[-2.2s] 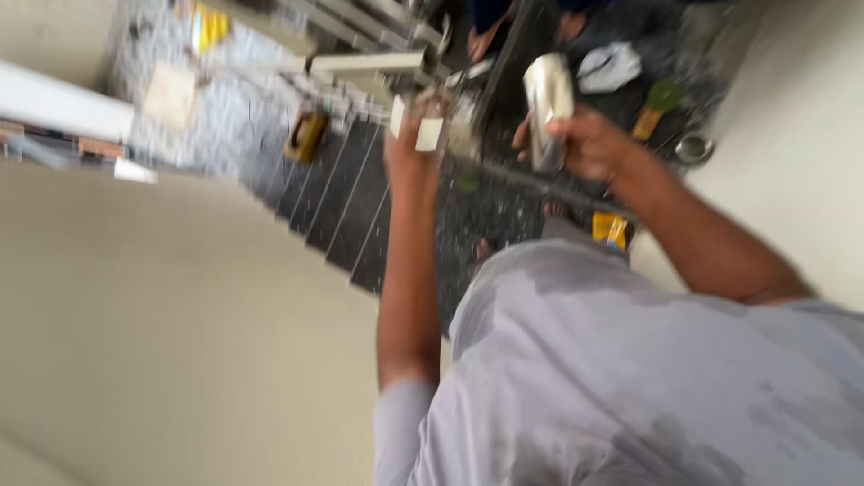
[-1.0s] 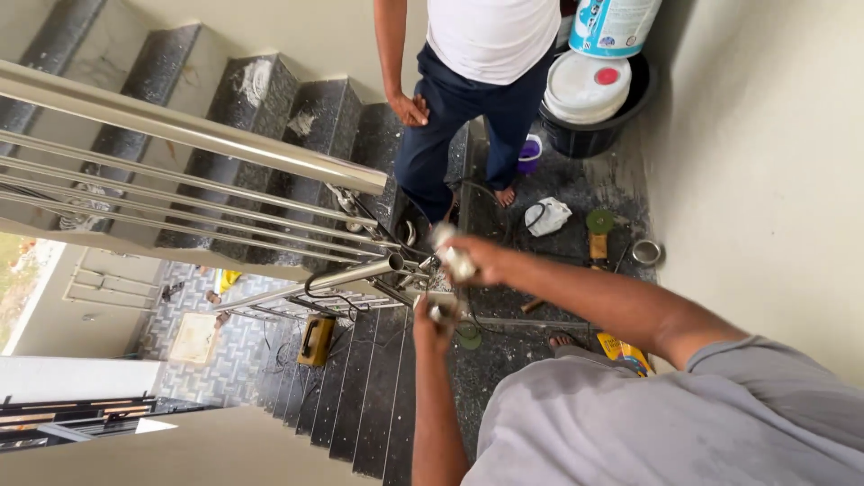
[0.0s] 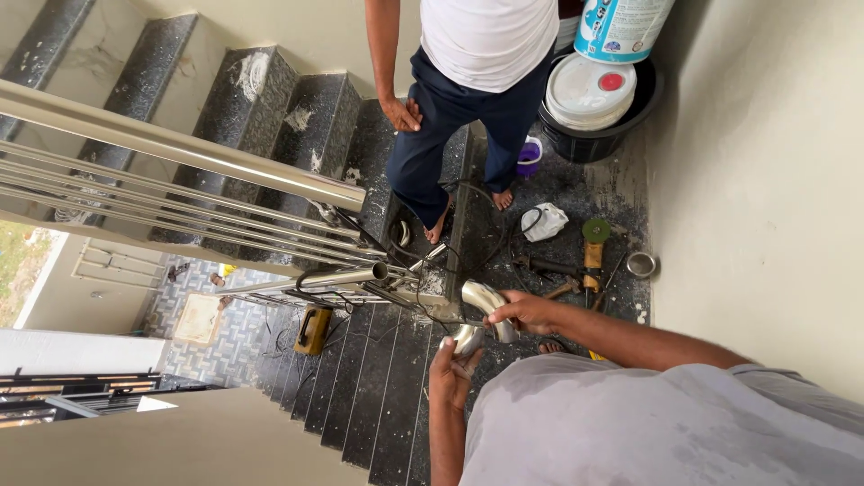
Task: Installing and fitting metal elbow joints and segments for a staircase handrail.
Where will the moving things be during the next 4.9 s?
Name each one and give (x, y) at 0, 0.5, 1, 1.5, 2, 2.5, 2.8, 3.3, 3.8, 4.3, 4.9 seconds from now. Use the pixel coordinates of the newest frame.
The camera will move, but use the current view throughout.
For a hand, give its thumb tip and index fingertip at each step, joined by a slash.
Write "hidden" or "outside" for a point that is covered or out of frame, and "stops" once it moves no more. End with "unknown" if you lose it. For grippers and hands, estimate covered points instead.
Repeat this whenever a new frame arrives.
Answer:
long curved steel elbow: (491, 305) (486, 303) (454, 267) (399, 244) (413, 237) (452, 239) (448, 249) (452, 237) (446, 251) (438, 255) (450, 217)
short curved steel elbow: (467, 340) (467, 348) (456, 331) (496, 414) (328, 264) (307, 200) (304, 241) (363, 354) (390, 322) (422, 283) (414, 299)
left hand: (449, 338)/(461, 333) (445, 345)/(463, 342) (442, 335)/(446, 329) (479, 414)/(483, 406) (351, 268)/(321, 250) (328, 220)/(305, 177) (327, 257)/(298, 215) (371, 342)/(350, 321) (432, 295)/(420, 239) (409, 268)/(392, 242) (410, 282)/(394, 277)
right hand: (492, 316)/(482, 301) (489, 303)/(475, 300) (454, 264)/(443, 254) (377, 225)/(366, 216) (394, 218)/(382, 211) (430, 224)/(425, 221) (424, 225)/(415, 224) (428, 211)/(417, 212) (421, 218)/(415, 227) (412, 218)/(405, 227) (419, 192)/(413, 195)

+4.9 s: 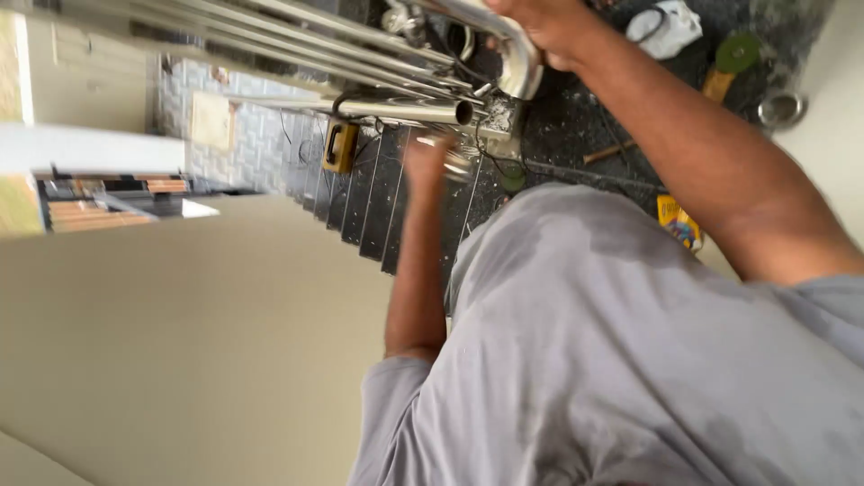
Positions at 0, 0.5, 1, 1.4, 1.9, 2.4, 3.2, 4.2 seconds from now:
long curved steel elbow: (520, 57) (558, 121) (616, 136) (615, 128) (587, 113) (594, 137) (569, 135) (584, 122)
short curved steel elbow: (448, 155) (445, 200) (481, 203) (491, 204) (501, 193) (501, 201) (517, 189) hidden
left hand: (448, 135)/(429, 125) (434, 175)/(435, 164) (478, 184)/(482, 186) (490, 193)/(493, 187) (497, 180)/(506, 184) (483, 184)/(495, 184) (499, 176)/(522, 166) (220, 202)/(215, 183)
right hand: (488, 10)/(477, 15) (544, 66)/(525, 90) (626, 97)/(608, 96) (631, 92)/(614, 83) (604, 82)/(570, 87) (617, 101)/(580, 106) (565, 160)/(562, 114) (595, 140)/(585, 119)

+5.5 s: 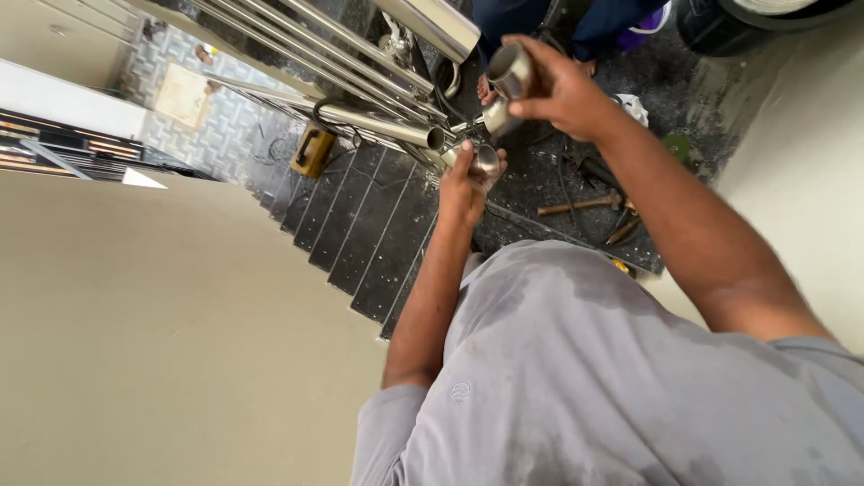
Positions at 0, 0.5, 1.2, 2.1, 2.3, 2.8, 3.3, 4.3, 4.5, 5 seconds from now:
long curved steel elbow: (510, 89) (556, 92) (486, 120) (408, 127) (406, 127) (405, 134) (398, 133) (385, 130) (388, 128) (392, 137)
short curved steel elbow: (477, 162) (487, 195) (385, 206) (400, 181) (397, 180) (392, 180) (394, 178) (372, 162) (366, 166) (387, 172)
left hand: (464, 137)/(478, 139) (471, 177)/(478, 176) (378, 191)/(388, 191) (397, 170)/(413, 163) (392, 168)/(411, 165) (387, 169)/(402, 150) (390, 169)/(411, 154) (362, 169)/(388, 152) (360, 178)/(396, 163) (377, 175)/(397, 163)
right hand: (509, 105)/(501, 35) (545, 104)/(545, 44) (472, 123)/(467, 90) (419, 172)/(399, 150) (412, 174)/(396, 149) (412, 184)/(387, 151) (411, 184)/(392, 144) (390, 178)/(369, 147) (394, 175)/(372, 144) (405, 179)/(377, 138)

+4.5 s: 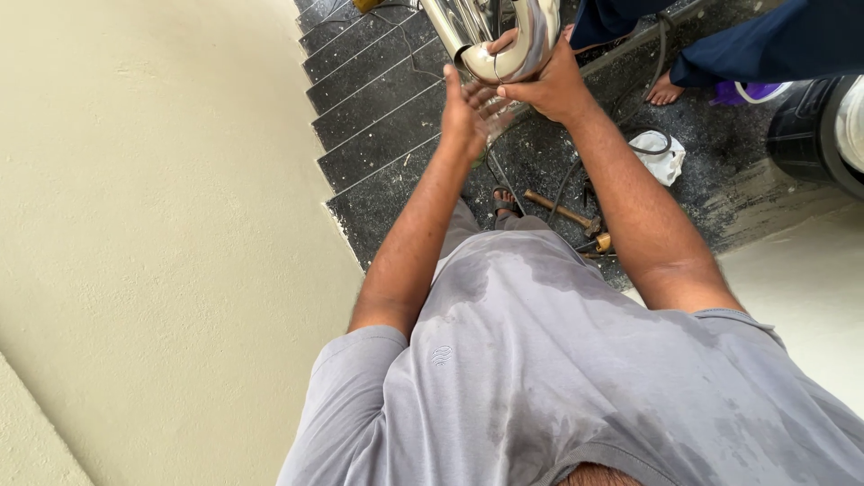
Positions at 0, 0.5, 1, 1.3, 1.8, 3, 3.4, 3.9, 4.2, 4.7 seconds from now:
long curved steel elbow: (532, 38) (526, 50) (534, 49) (532, 55) (532, 51) (622, 41) (530, 38) (524, 51) (513, 45) (511, 50)
short curved steel elbow: (479, 61) (480, 80) (486, 105) (481, 105) (487, 103) (337, 108) (460, 90) (481, 77) stops
left hand: (451, 66)/(488, 76) (472, 76)/(493, 78) (478, 93)/(493, 95) (479, 88)/(486, 93) (463, 88)/(488, 95) (316, 104)/(331, 110) (458, 72)/(465, 84) (484, 60)/(485, 66) (470, 60)/(481, 70) (472, 56)/(481, 72)
right hand: (499, 91)/(503, 41) (504, 103)/(510, 38) (508, 109)/(506, 48) (509, 113)/(513, 49) (517, 92)/(505, 53) (642, 14)/outside (546, 35)/(519, 31) (529, 42)/(526, 38) (523, 37)/(518, 26) (517, 42)/(517, 29)

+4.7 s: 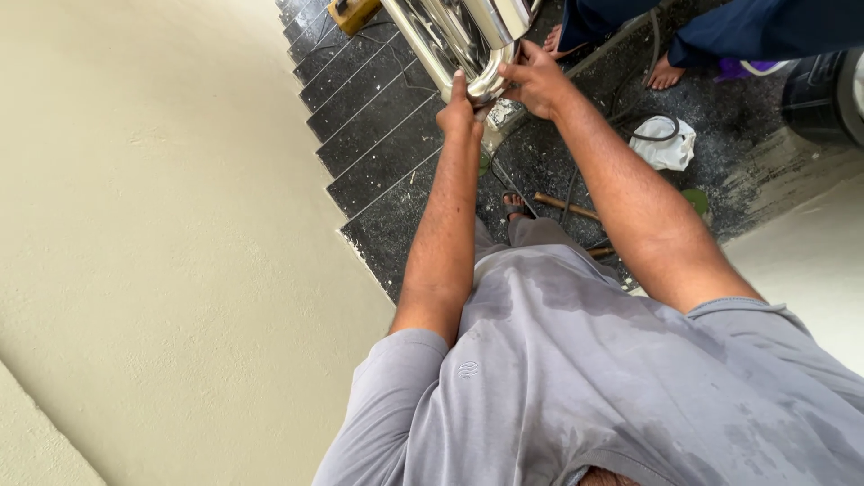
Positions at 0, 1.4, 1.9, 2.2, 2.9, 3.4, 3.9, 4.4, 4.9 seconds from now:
long curved steel elbow: (495, 70) (503, 61) (509, 73) (531, 89) (524, 79) (534, 90) (514, 76) stops
short curved steel elbow: (466, 92) (457, 130) (482, 123) (480, 108) (478, 95) (497, 95) (493, 103) stops
left hand: (458, 79)/(469, 92) (461, 112)/(447, 111) (487, 126)/(464, 111) (473, 101)/(468, 106) (459, 95)/(465, 102) (488, 117)/(488, 77) (492, 124)/(489, 83) (492, 127)/(491, 87) (490, 122)/(485, 83)
right hand: (500, 64)/(500, 50) (494, 84)/(515, 47) (507, 81)/(520, 49) (524, 97)/(529, 71) (497, 90)/(519, 67) (521, 89)/(544, 62) (524, 57)/(516, 41) (522, 88)/(519, 53) (512, 106)/(512, 65)

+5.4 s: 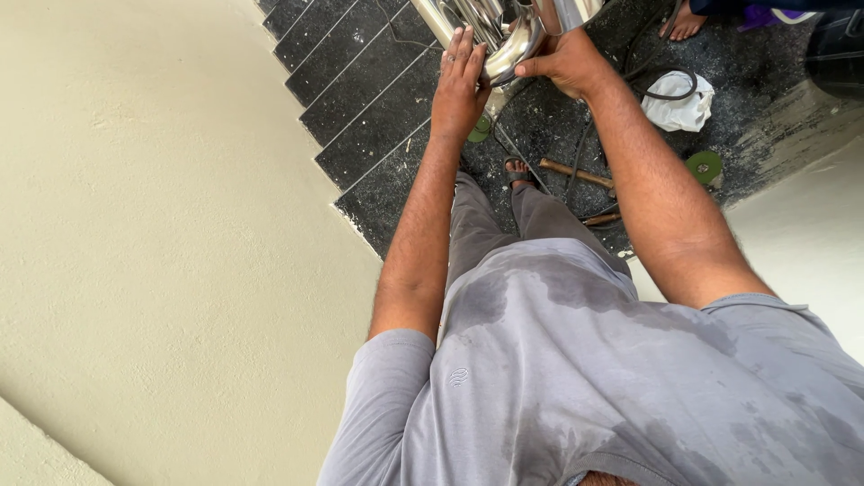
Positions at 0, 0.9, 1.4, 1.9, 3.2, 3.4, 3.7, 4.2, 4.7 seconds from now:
long curved steel elbow: (518, 40) (523, 34) (518, 32) (524, 36) (532, 64) (527, 68) (529, 72) (526, 84) (521, 74)
short curved steel elbow: (493, 69) (485, 58) (485, 58) (489, 62) (505, 128) stops
left hand: (487, 80)/(485, 43) (480, 77)/(451, 56) (461, 56)/(475, 59) (465, 52)/(478, 61) (494, 85)/(494, 81) (486, 76)/(502, 77) (482, 81)/(503, 80) (488, 70)/(509, 79) (484, 65)/(502, 75)
right hand: (516, 71)/(519, 15) (514, 62)/(520, 2) (508, 65)/outside (515, 64)/(524, 12) (501, 68)/(547, 46) (504, 83)/(547, 54) (501, 90)/(544, 54) (494, 111)/(534, 69) (511, 144)/(527, 122)

